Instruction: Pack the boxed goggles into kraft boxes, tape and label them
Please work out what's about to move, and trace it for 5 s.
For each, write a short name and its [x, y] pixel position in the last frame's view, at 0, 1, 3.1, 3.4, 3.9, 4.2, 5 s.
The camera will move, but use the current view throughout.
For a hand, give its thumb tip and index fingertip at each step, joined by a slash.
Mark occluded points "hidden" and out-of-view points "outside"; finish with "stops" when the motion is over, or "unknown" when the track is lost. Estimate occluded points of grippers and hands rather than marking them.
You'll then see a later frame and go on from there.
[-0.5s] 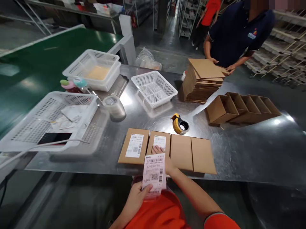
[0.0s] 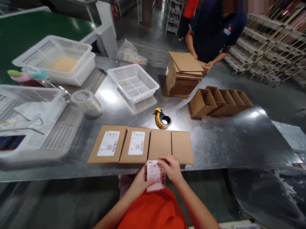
strip of label backing paper: [155, 176] [155, 175] [180, 180] [149, 174] [104, 141] [116, 151] [96, 164]
white shipping label: [154, 175] [160, 144] stops
white shipping label: hidden [157, 172] [181, 142] stops
white printed paper slip: hidden hidden hidden hidden [89, 139] [107, 127] [78, 153]
left hand: [157, 177]/[155, 163] [155, 188]/[156, 201] [182, 201]/[183, 202] [141, 189]/[147, 192] [78, 159]/[96, 149] [105, 166]/[116, 160] [104, 150]/[98, 153]
right hand: [158, 160]/[157, 160] [155, 141]/[157, 130] [175, 146]/[179, 136] [178, 140]/[185, 134] [161, 135]/[161, 131] [114, 140]/[109, 144] [99, 151]/[115, 158]

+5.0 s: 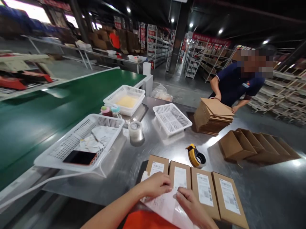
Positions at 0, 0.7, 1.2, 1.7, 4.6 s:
sealed kraft box: [157, 168] [157, 168] [157, 168] [157, 168] [180, 198]
strip of label backing paper: [168, 207] [157, 206] [148, 203] [164, 187] outside
white printed paper slip: [152, 190] [147, 167] hidden hidden hidden
left hand: [171, 192]/[168, 194] [143, 165]/[139, 163] [146, 187]/[146, 189] unknown
right hand: [174, 193]/[181, 203] [155, 179]/[154, 176] [146, 186]/[153, 194] [174, 163]/[175, 172] outside

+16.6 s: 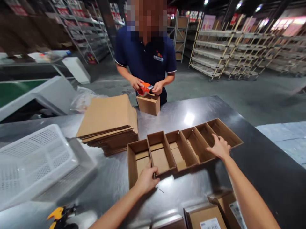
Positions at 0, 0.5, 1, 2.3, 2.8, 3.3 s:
set of three open kraft boxes: [160, 156] [138, 173] hidden hidden hidden hidden
set of three open kraft boxes: [212, 141] [185, 163] hidden hidden hidden outside
left hand: [157, 180]/[157, 178] outside unknown

